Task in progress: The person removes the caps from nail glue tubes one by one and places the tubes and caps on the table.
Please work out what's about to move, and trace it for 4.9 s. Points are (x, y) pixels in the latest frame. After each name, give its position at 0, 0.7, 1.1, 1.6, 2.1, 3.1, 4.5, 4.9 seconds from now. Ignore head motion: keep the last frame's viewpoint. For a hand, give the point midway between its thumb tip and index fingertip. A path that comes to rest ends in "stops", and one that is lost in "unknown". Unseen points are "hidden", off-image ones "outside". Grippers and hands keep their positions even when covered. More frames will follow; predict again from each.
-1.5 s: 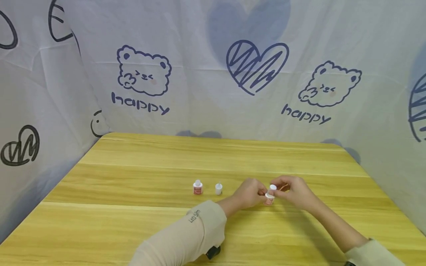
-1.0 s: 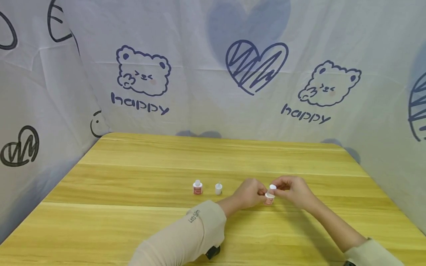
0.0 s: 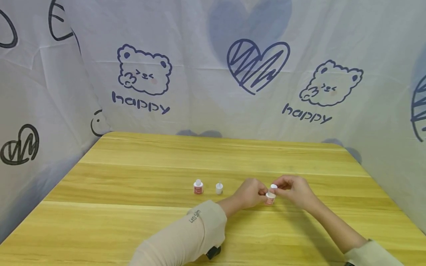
white nail glue cap with brush: (274, 188) (273, 188) (273, 189) (274, 188) (273, 189) (280, 184) (290, 190) (293, 190)
right hand: (267, 185) (267, 185) (268, 186) (267, 185) (266, 186) (272, 183) (282, 190) (285, 190)

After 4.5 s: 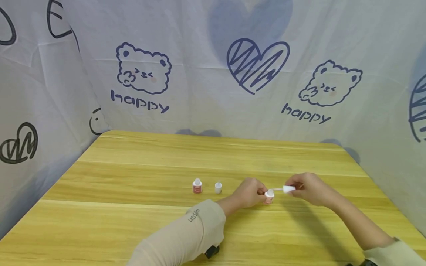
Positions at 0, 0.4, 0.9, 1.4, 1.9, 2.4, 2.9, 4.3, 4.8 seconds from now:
white nail glue cap with brush: (288, 189) (291, 189) (292, 187) (291, 188) (290, 190) (287, 191) (284, 195) (286, 199) (287, 199)
right hand: (281, 189) (283, 189) (284, 186) (284, 187) (281, 190) (279, 190) (276, 193) (279, 197) (280, 198)

